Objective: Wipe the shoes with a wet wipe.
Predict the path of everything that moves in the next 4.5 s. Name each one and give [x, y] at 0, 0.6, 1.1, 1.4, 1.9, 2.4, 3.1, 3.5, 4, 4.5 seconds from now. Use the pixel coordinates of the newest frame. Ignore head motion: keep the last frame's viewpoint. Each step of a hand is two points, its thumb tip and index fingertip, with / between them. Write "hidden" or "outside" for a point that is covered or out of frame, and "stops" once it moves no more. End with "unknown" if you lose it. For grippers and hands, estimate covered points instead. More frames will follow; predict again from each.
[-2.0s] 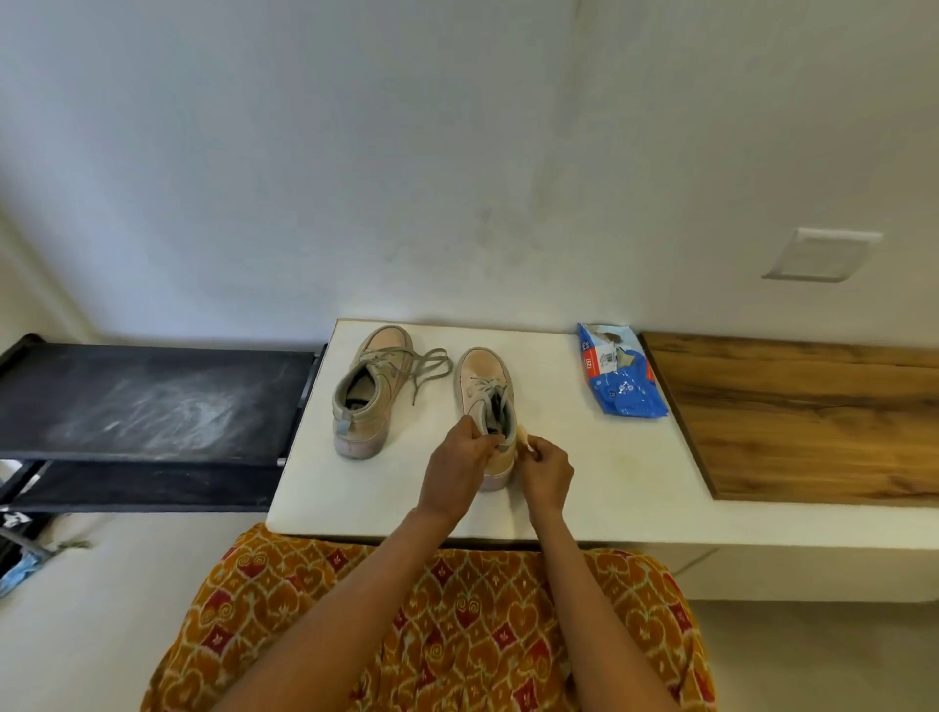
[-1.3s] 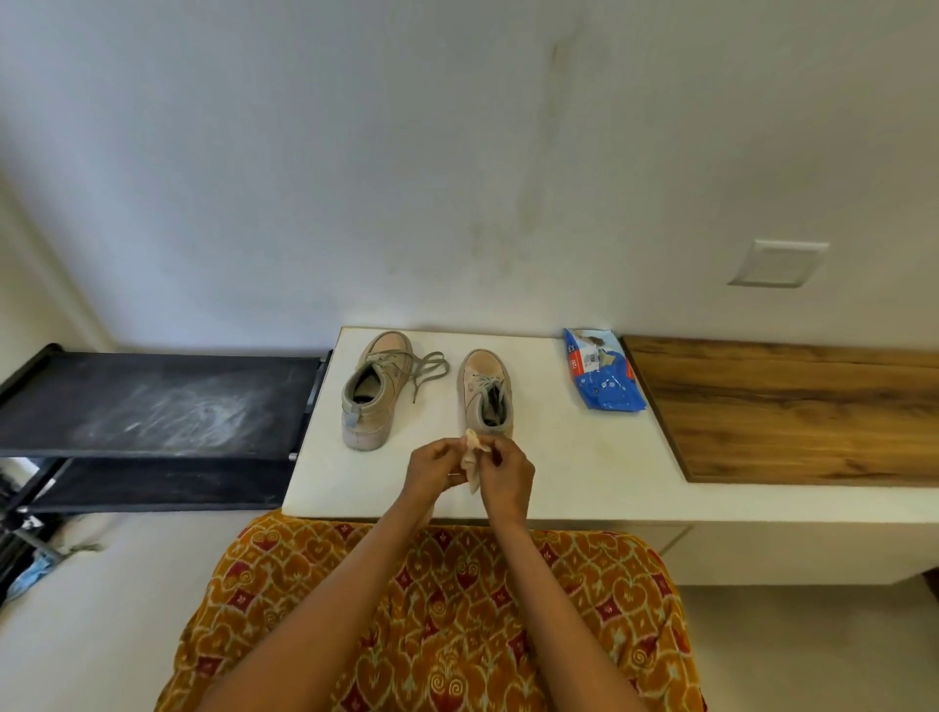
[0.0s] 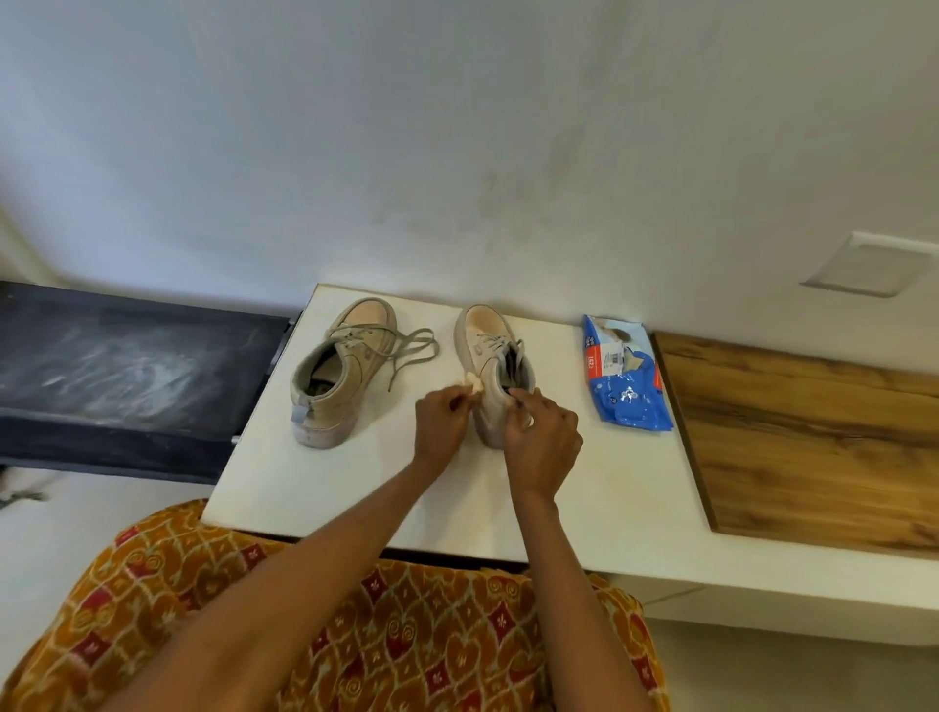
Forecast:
beige high-top sneaker: [493, 367] [498, 364] [496, 364] [499, 364] [501, 375] [521, 372] stops
beige high-top sneaker: [342, 373] [342, 373] [342, 373] [342, 373] [342, 373] [342, 373] [342, 373] [341, 371] [339, 370] [342, 399]
crumpled stained wet wipe: [472, 385] [472, 384] [487, 421] [480, 384] [498, 425] [433, 450] hidden hidden hidden [481, 449]
left hand: [471, 397]/[475, 396] [474, 393]/[477, 396] [483, 437]/[489, 426] [485, 384]/[472, 371] [495, 427]/[493, 417] [425, 440]/[427, 436] [355, 361]/[374, 343] [318, 346]/[328, 333] [318, 346]/[325, 338] [330, 390]/[338, 364]
right hand: [513, 406]/[514, 392] [511, 404]/[515, 392] [514, 399]/[518, 390] [517, 395]/[524, 386] [525, 415]/[531, 407] [523, 405]/[536, 386] [454, 419]/[433, 417] [459, 431]/[436, 417] [490, 421]/[475, 403] [373, 364]/[366, 373]

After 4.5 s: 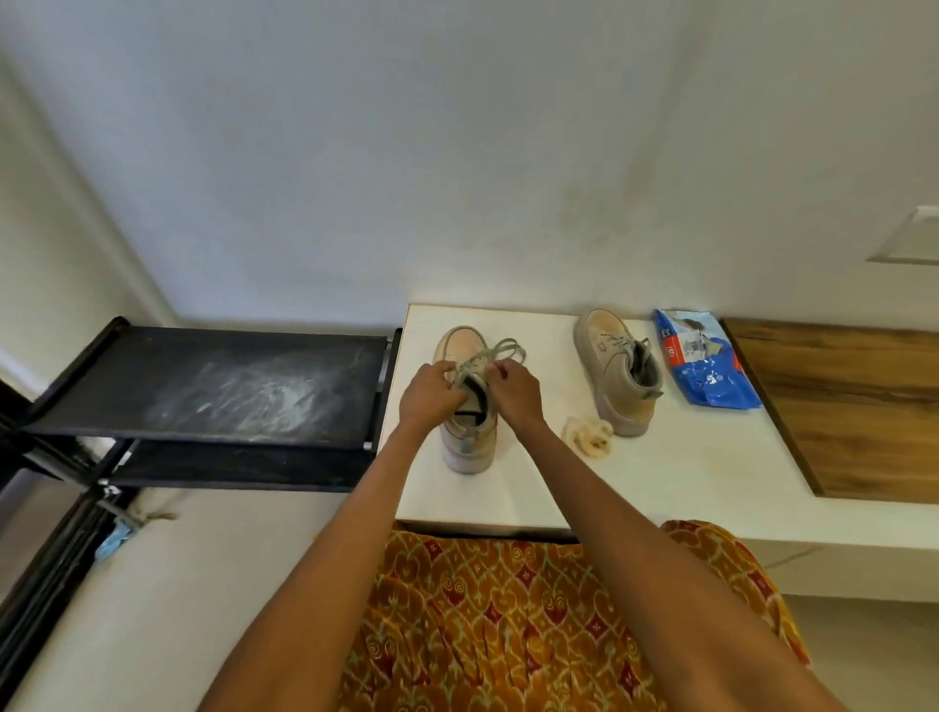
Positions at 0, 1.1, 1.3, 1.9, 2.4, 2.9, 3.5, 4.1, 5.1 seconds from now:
beige high-top sneaker: [468, 402] [475, 473] [475, 470] [477, 466] [469, 467] [468, 466] [471, 465] [471, 467] [484, 454]
left hand: [461, 394]/[460, 372] [508, 379]/[515, 379] [482, 373]/[487, 370] [470, 442]/[471, 452] [454, 450]/[464, 451] [449, 467]/[459, 466] [462, 480]/[443, 498] [467, 463]/[464, 458] [473, 453]/[463, 435]
right hand: [494, 368]/[485, 377] [557, 341]/[557, 356] [585, 359]/[568, 376] [486, 458]/[482, 453] [474, 425]/[486, 463] [488, 458]/[478, 444] [487, 465]/[518, 439] [499, 461]/[499, 460] [504, 461]/[497, 440]

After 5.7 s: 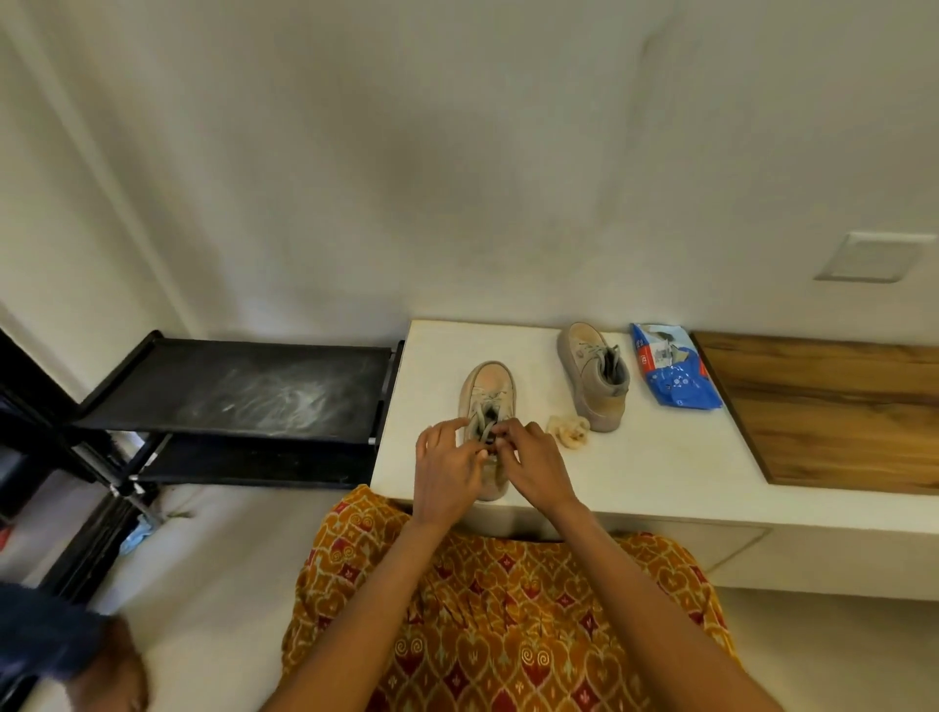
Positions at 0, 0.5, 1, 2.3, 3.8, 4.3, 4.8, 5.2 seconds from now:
beige high-top sneaker: [487, 423] [489, 422] [486, 413] [486, 395] [484, 397] [477, 393] stops
crumpled stained wet wipe: [568, 430] [568, 430] [554, 430] [459, 415] [448, 416] [448, 414] [431, 414] [469, 394]
left hand: [481, 453]/[480, 448] [493, 437]/[488, 441] [472, 447]/[488, 431] [444, 419]/[448, 414] [428, 412]/[429, 406] [420, 411]/[424, 403] [423, 412]/[426, 403] [432, 407]/[434, 400]
right hand: [501, 437]/[494, 427] [510, 438]/[505, 438] [570, 433]/[566, 434] [468, 414]/[470, 407] [461, 420]/[459, 416] [452, 420]/[455, 415] [440, 426]/[442, 415] [478, 402]/[474, 397]

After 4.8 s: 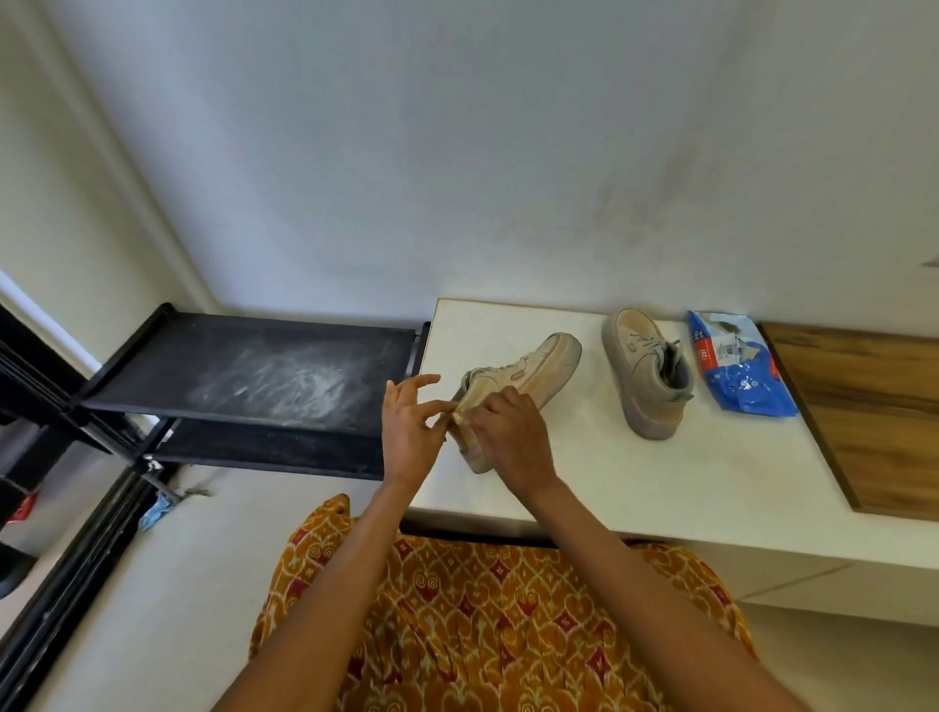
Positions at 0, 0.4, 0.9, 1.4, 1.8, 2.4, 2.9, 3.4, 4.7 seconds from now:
crumpled stained wet wipe: [461, 418] [505, 396] [515, 383] [502, 395] [509, 390] [498, 395] [506, 385] [492, 389] [508, 348]
left hand: [452, 413]/[455, 403] [462, 408]/[465, 400] [458, 402]/[459, 395] [455, 401]/[457, 394] [457, 400]/[458, 395] [463, 396]/[464, 391] [459, 391]/[462, 385] [456, 389]/[458, 384] [454, 394]/[452, 388]
right hand: [471, 431]/[474, 419] [515, 405]/[510, 398] [530, 390]/[523, 383] [514, 413]/[505, 389] [513, 414]/[509, 390] [500, 435]/[498, 399] [513, 414]/[508, 385] [502, 424]/[494, 389] [522, 353]/[512, 338]

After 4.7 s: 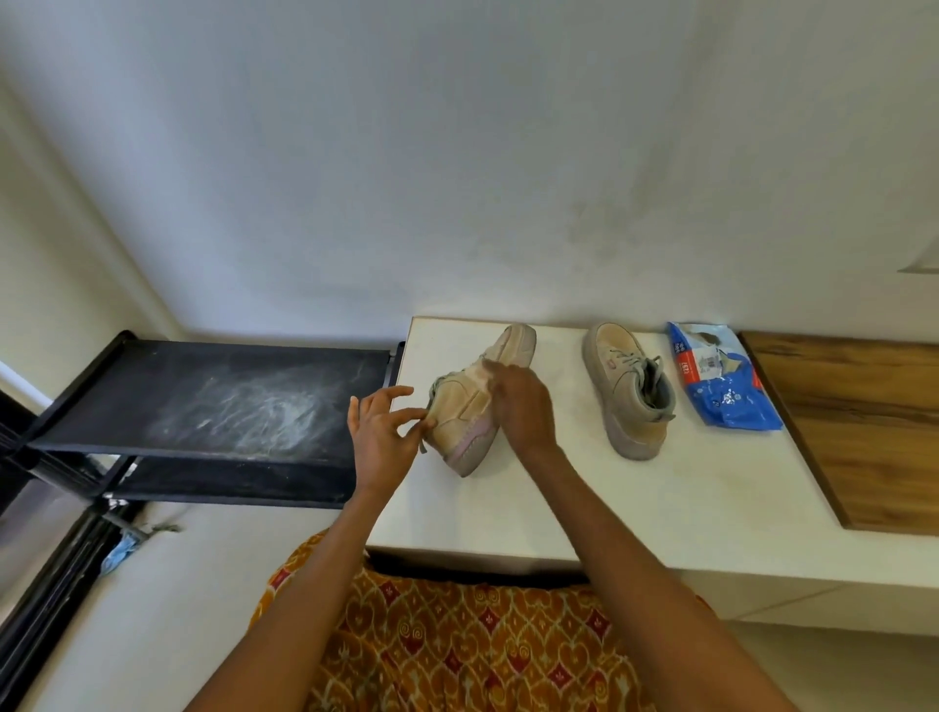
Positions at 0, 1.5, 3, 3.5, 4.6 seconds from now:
beige high-top sneaker: [477, 401] [471, 398] [472, 391] [491, 399] [470, 436]
crumpled stained wet wipe: [481, 371] [475, 379] [477, 388] [510, 369] [484, 395]
left hand: [427, 421]/[425, 415] [429, 420]/[427, 415] [433, 416]/[428, 407] [454, 419]/[457, 414] [405, 461]/[415, 441]
right hand: [496, 377]/[486, 360] [482, 369]/[482, 372] [482, 401]/[490, 390] [515, 370]/[516, 368] [493, 396]/[487, 395]

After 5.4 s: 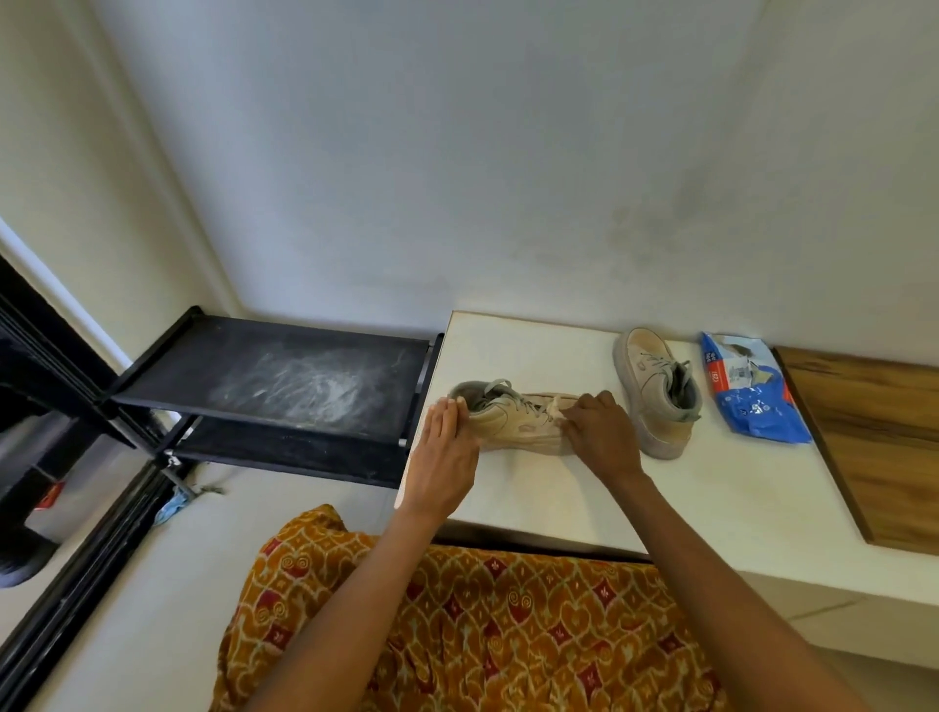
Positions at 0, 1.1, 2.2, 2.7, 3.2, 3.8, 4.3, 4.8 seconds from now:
crumpled stained wet wipe: [559, 408] [562, 403] [564, 395] [575, 390] [575, 392] [556, 403] [540, 392] [541, 431]
left hand: [470, 455]/[459, 414] [478, 437]/[458, 408] [483, 449]/[477, 412] stops
right hand: [568, 422]/[569, 422] [573, 403]/[564, 402] [575, 391]/[567, 392] [586, 394]/[577, 391] [588, 403]/[572, 388] [564, 410]/[561, 409] [553, 404]/[544, 400] [543, 421]/[544, 423]

